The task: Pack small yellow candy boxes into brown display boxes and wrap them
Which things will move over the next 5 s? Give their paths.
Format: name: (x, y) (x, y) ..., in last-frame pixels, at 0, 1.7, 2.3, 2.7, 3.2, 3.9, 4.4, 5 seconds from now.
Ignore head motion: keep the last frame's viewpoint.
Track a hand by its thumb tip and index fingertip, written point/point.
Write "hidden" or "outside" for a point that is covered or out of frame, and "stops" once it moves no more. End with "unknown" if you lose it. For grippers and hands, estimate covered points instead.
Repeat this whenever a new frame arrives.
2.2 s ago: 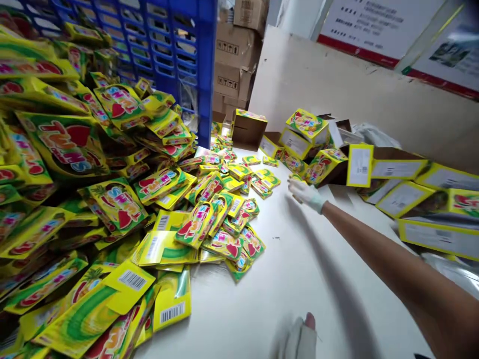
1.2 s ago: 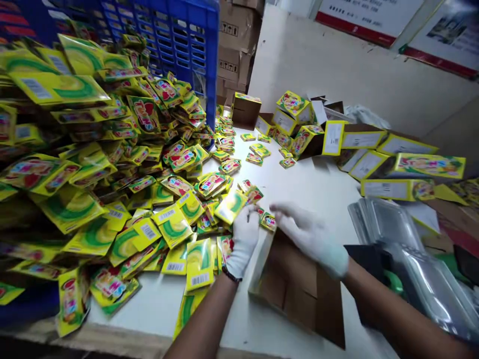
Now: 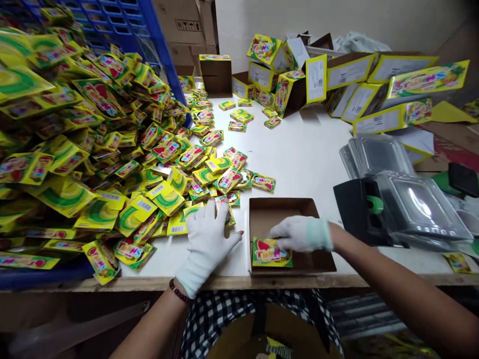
small yellow candy box: (271, 253) (259, 260) (266, 262) (262, 262) stops
small yellow candy box: hidden hidden hidden hidden hidden (266, 223) (285, 255) (294, 261)
small yellow candy box: hidden (196, 254) (196, 254) (196, 254) (196, 254) (202, 248) (206, 244) (278, 235)
left hand: (236, 227)/(224, 204) (237, 216)/(242, 211) (275, 257)/(269, 255) (293, 296)/(269, 254) (240, 240)/(243, 233) (225, 235)/(223, 227) (214, 252)/(197, 228) (292, 244)/(279, 211)
right hand: (275, 247)/(270, 245) (266, 210)/(264, 193) (266, 214)/(254, 205) (256, 220)/(252, 213) (253, 231)/(247, 224) (269, 228)/(258, 223) (285, 256)/(275, 244) (290, 237)/(274, 225)

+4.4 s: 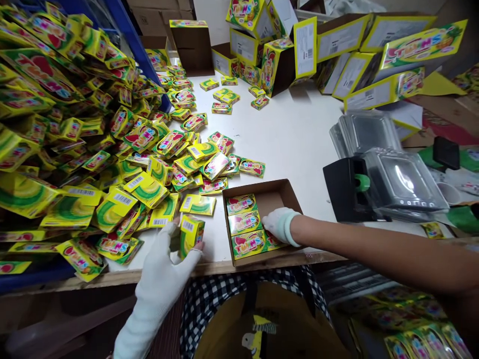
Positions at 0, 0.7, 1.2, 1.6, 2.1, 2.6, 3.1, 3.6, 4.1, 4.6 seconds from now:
small yellow candy box: (191, 235) (261, 221) (274, 217) (276, 223) stops
small yellow candy box: (198, 204) (198, 204) (204, 205) (193, 209) (275, 201) (271, 206) stops
stack of yellow candy boxes: hidden hidden hidden hidden hidden hidden hidden (225, 178) (245, 176) (213, 148)
left hand: (201, 242)/(183, 220) (277, 229)/(265, 197) (199, 216)/(207, 201) (187, 203)/(200, 194) (268, 234)/(261, 219) (268, 234)/(261, 227) (206, 189)/(212, 186) (211, 193)/(215, 185) (223, 162)/(211, 149) (218, 154)/(211, 153)
right hand: (275, 240)/(266, 230) (273, 222)/(258, 212) (276, 214)/(273, 211) (268, 221)/(265, 216) (279, 199)/(276, 198) (276, 209)/(268, 200) (275, 221)/(260, 206) (234, 177)/(224, 168) (250, 179)/(249, 176) (227, 159)/(221, 158)

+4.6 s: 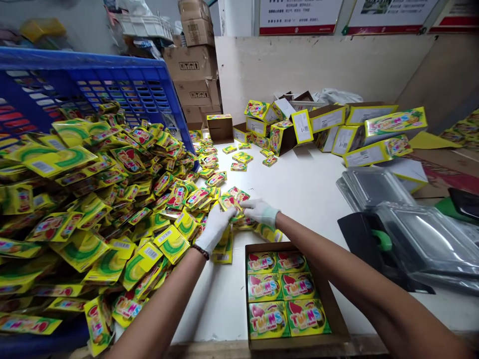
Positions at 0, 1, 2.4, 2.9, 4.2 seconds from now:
stack of yellow candy boxes: (235, 202) (249, 206) (277, 220) (286, 209) (283, 307)
left hand: (240, 208)/(234, 207) (244, 212)/(247, 208) (275, 207)/(273, 204) (274, 197)/(274, 203) unknown
right hand: (247, 211)/(241, 210) (246, 207)/(244, 195) (283, 232)/(274, 217) (279, 207)/(283, 195) (283, 306)/(274, 290)

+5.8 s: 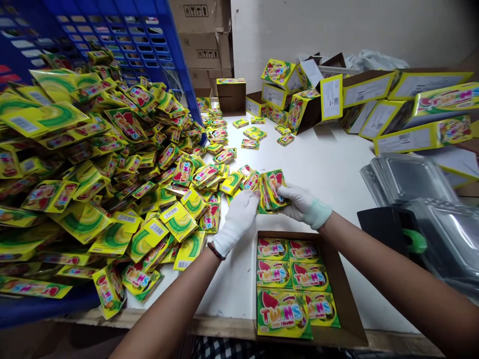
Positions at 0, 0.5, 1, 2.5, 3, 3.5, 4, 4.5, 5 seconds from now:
stack of yellow candy boxes: (271, 190) (275, 195) (282, 183) (276, 193) (280, 273) (273, 278) (278, 273) stops
stack of yellow candy boxes: hidden hidden hidden hidden hidden hidden (232, 221) (247, 207) (267, 188)
left hand: (255, 195)/(260, 203) (258, 206)/(251, 198) (261, 182)/(259, 173) unknown
right hand: (275, 189)/(271, 185) (272, 190)/(267, 188) (279, 183)/(278, 176) (277, 204)/(275, 183) (277, 272)/(269, 262) (252, 271)/(260, 267) (248, 221)/(243, 205) (251, 208)/(250, 202) (271, 191)/(271, 184)

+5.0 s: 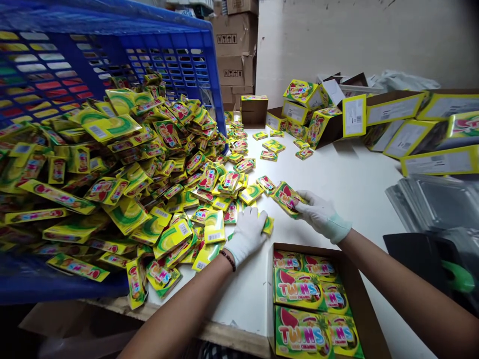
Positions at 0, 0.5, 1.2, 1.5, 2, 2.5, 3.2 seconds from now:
stack of yellow candy boxes: (289, 199) (288, 207) (269, 185) (265, 179) (284, 200) (290, 197) (308, 269)
left hand: (267, 228)/(266, 217) (265, 196)/(264, 190) unknown

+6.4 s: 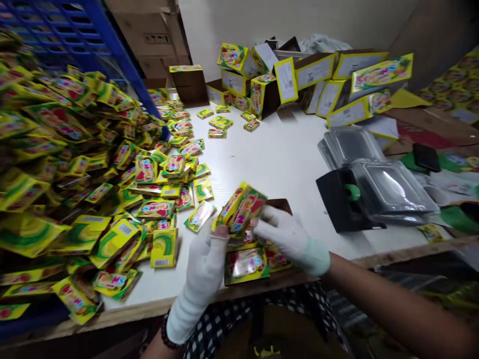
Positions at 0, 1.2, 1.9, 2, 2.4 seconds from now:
bunch of yellow candy boxes: (241, 210) (242, 189) (246, 175) (252, 186) (241, 170)
left hand: (213, 226)/(224, 214) (202, 214)/(202, 213) (161, 213)/(174, 202) (152, 215)/(165, 205) (206, 174)/(200, 177)
right hand: (254, 218)/(244, 210) (247, 192)/(239, 181) (243, 180)/(241, 165) (252, 190)/(246, 178) (242, 169)/(236, 167)

